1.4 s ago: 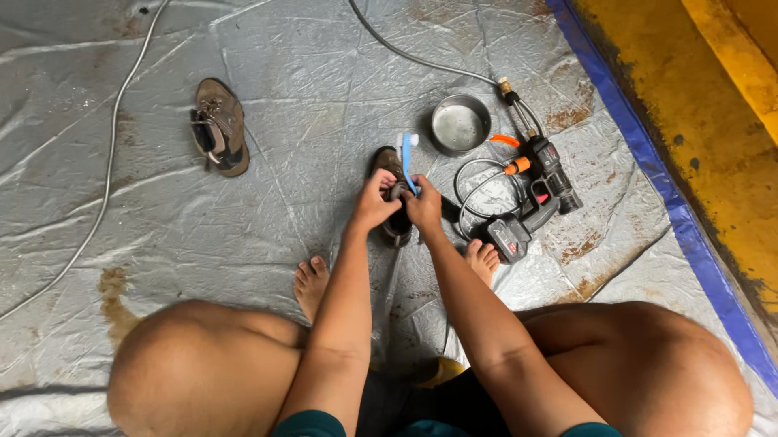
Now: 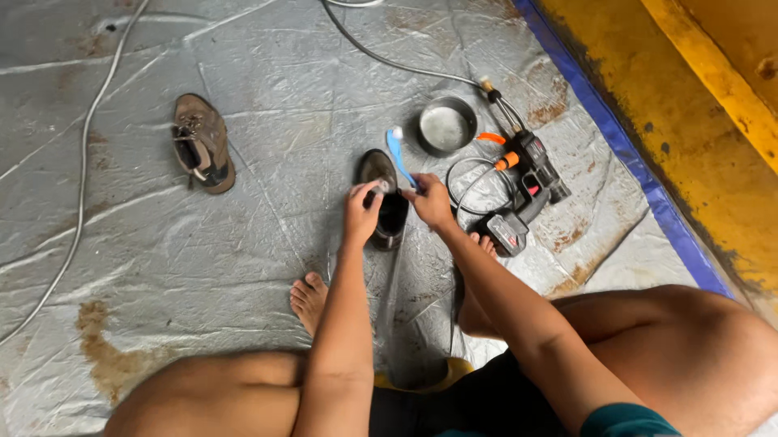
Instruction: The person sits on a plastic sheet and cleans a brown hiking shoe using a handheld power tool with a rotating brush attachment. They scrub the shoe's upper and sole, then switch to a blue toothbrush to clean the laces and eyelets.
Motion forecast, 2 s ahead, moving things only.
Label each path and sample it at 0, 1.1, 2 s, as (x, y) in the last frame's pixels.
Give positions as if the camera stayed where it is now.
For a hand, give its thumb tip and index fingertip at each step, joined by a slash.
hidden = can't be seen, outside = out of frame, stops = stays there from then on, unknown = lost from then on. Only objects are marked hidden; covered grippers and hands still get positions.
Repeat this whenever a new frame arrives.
blue cleaning brush: (399, 157) (441, 142) (399, 189)
brown hiking shoe: (383, 198) (383, 171) (382, 184)
left hand: (380, 192)/(379, 181) (384, 184)/(378, 155) (373, 196)/(372, 172)
right hand: (402, 191)/(406, 176) (454, 155)/(448, 153) (428, 200)/(420, 195)

